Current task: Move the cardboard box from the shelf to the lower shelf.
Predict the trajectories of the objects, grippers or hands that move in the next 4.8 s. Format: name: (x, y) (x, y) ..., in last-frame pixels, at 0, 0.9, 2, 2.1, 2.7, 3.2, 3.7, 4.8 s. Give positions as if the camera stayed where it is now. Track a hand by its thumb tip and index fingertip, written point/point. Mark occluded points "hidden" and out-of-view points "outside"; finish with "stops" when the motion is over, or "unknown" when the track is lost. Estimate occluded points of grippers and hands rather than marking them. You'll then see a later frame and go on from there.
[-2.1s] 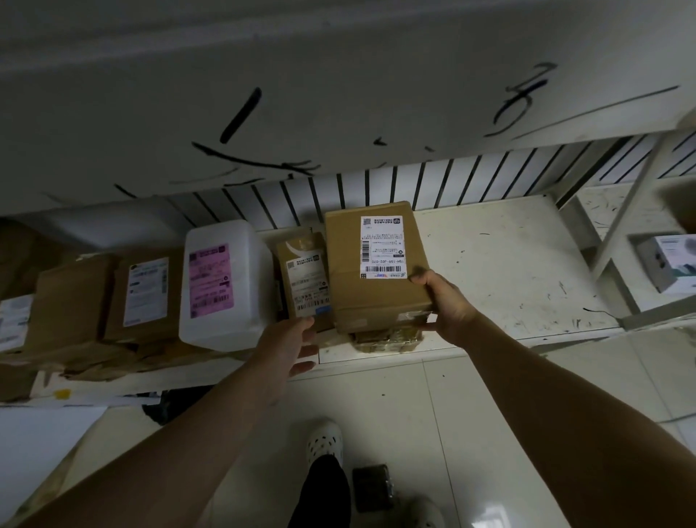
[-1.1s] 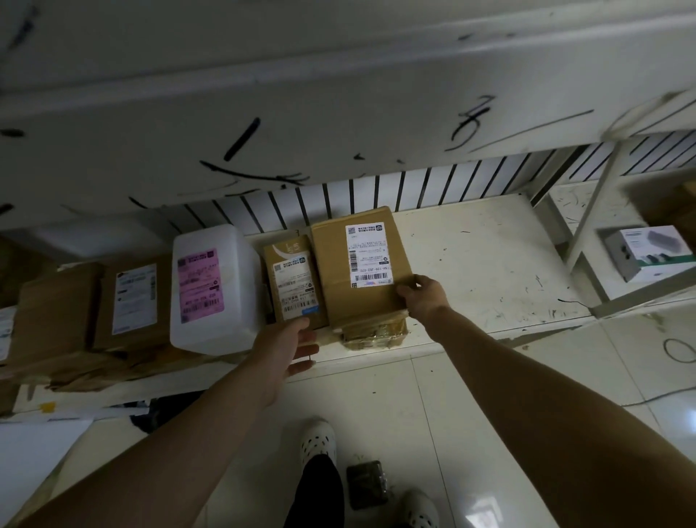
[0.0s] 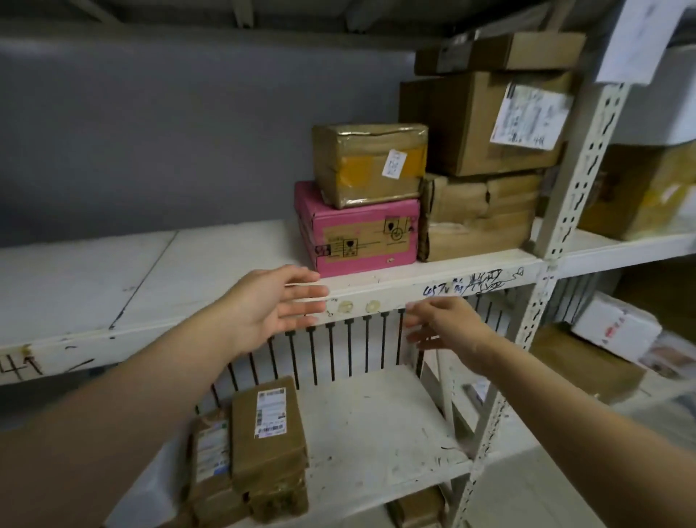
small cardboard box with yellow tape: (370, 163) (359, 168) (262, 187) (249, 199) (232, 240) (220, 235) (196, 208) (261, 417)
pink cardboard box: (359, 231) (359, 231) (359, 231) (359, 223) (334, 220) (319, 204) (316, 192) (476, 440)
left hand: (305, 271)/(318, 282) (281, 128)/(287, 173) (221, 142)/(244, 168) (208, 158)/(232, 180) (199, 201)/(217, 220) (179, 204)/(205, 215) (128, 182)/(163, 188) (164, 434)/(213, 423)
right hand: (408, 307)/(405, 317) (377, 99)/(398, 143) (365, 183)/(382, 194) (357, 189)/(380, 194) (348, 193)/(359, 220) (344, 175)/(346, 203) (360, 171)/(357, 189) (593, 453)/(562, 430)

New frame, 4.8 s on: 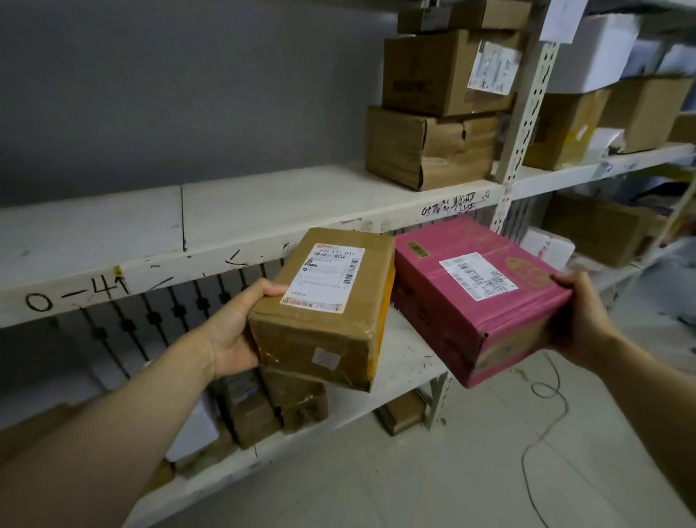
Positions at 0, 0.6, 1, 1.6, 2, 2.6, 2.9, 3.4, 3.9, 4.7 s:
small cardboard box with yellow tape: (326, 305) (293, 344) (295, 326) (295, 321) (310, 317) (352, 325) (340, 337) (337, 342) stops
pink cardboard box: (478, 296) (398, 331) (372, 337) (349, 346) (363, 353) stops
left hand: (293, 292)/(306, 299) (272, 334)/(278, 337) (274, 322)/(280, 326) (276, 318)/(282, 320) (292, 314)/(294, 319) (323, 326)/(310, 331) (305, 346)/(301, 347) (311, 330)/(307, 333) (368, 244)/(372, 250) (411, 79)/(407, 98)
right hand: (553, 273)/(531, 278) (419, 315)/(420, 332) (389, 326)/(393, 343) (369, 349)/(369, 350) (362, 322)/(360, 336) (369, 328)/(366, 335) (359, 343)/(359, 344) (362, 331)/(364, 336) (417, 244)/(415, 255) (506, 23)/(507, 44)

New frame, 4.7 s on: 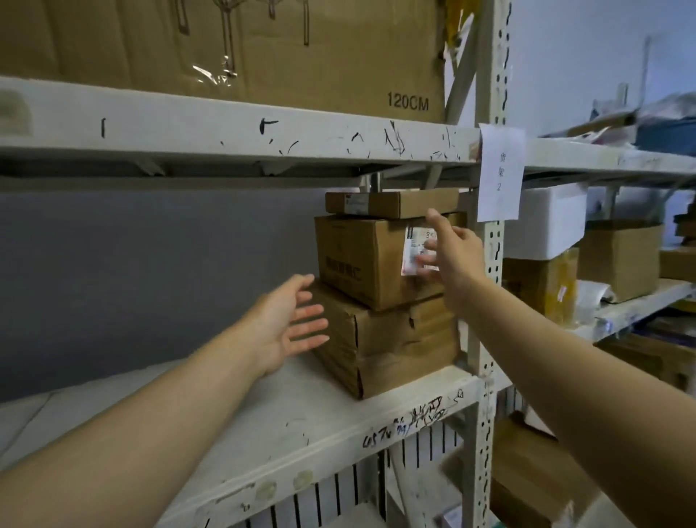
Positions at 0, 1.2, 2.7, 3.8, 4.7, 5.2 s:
flat cardboard box: (391, 202) (323, 221) (291, 243) (179, 359) outside outside
cardboard box with handwritten side label: (383, 259) (383, 259) (382, 259) (321, 367) outside outside
left hand: (315, 280)/(318, 297) (334, 211)/(329, 223) (272, 253)/(297, 258) (81, 383)/(127, 392) outside outside
right hand: (428, 213)/(440, 228) (398, 203)/(399, 203) (417, 207)/(408, 235) (363, 320)/(358, 346) outside outside

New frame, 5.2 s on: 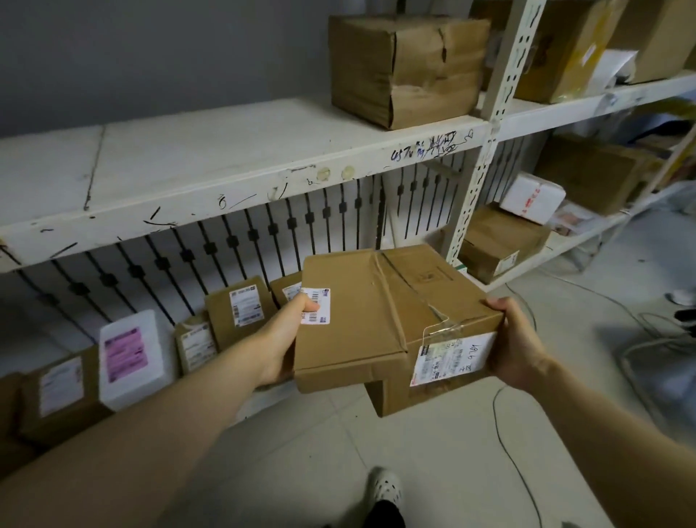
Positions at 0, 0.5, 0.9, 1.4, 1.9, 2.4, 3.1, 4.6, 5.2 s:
flat cardboard box: (348, 316) (267, 320) (295, 310) (302, 299) (302, 304) (305, 293) (285, 282) stops
cardboard box with handwritten side label: (433, 324) (385, 298) (395, 274) (392, 288) (376, 296) (372, 305) (349, 297) (357, 258) (357, 258)
left hand: (318, 306)/(329, 320) (250, 318)/(258, 323) (281, 301)/(285, 309) (292, 292)/(292, 294) (288, 307)/(291, 304) (339, 305)/(307, 289) (322, 322)/(304, 286) (353, 75)/(350, 95) (377, 12)/(355, 49)
right hand: (480, 302)/(460, 314) (426, 271)/(417, 289) (429, 253)/(424, 264) (416, 263)/(413, 277) (396, 269)/(395, 281) (403, 301)/(408, 296) (378, 306)/(382, 292) (441, 86)/(441, 90) (457, 8)/(487, 19)

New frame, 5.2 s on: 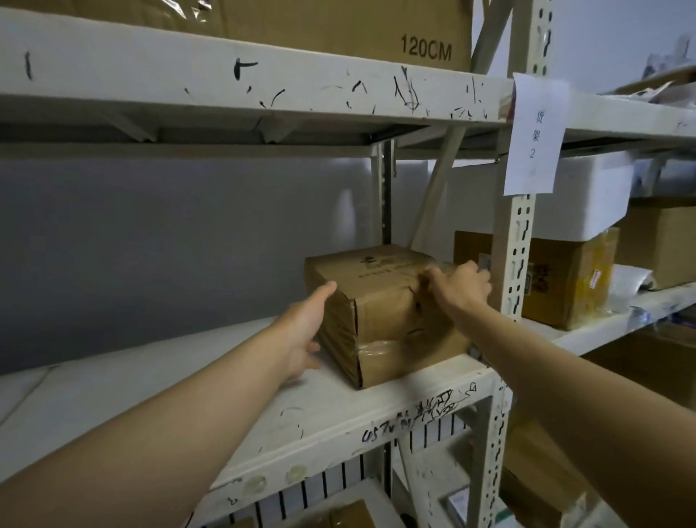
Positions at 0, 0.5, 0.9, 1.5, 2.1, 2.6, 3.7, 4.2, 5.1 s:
crumpled cardboard box with black logo: (386, 314) (371, 314) (353, 319) (350, 310) outside outside outside outside outside
left hand: (334, 282)/(320, 303) (313, 282)/(321, 309) (279, 306)/(290, 322) (282, 309)/(232, 307) outside/(362, 495) outside (384, 512)/(359, 503) outside/(354, 527) outside
right hand: (430, 263)/(467, 265) (417, 262)/(419, 292) (421, 265)/(399, 313) (453, 265)/(419, 310) outside outside (412, 499)/(416, 522) (414, 495)/(414, 525) (377, 525)/(388, 514)

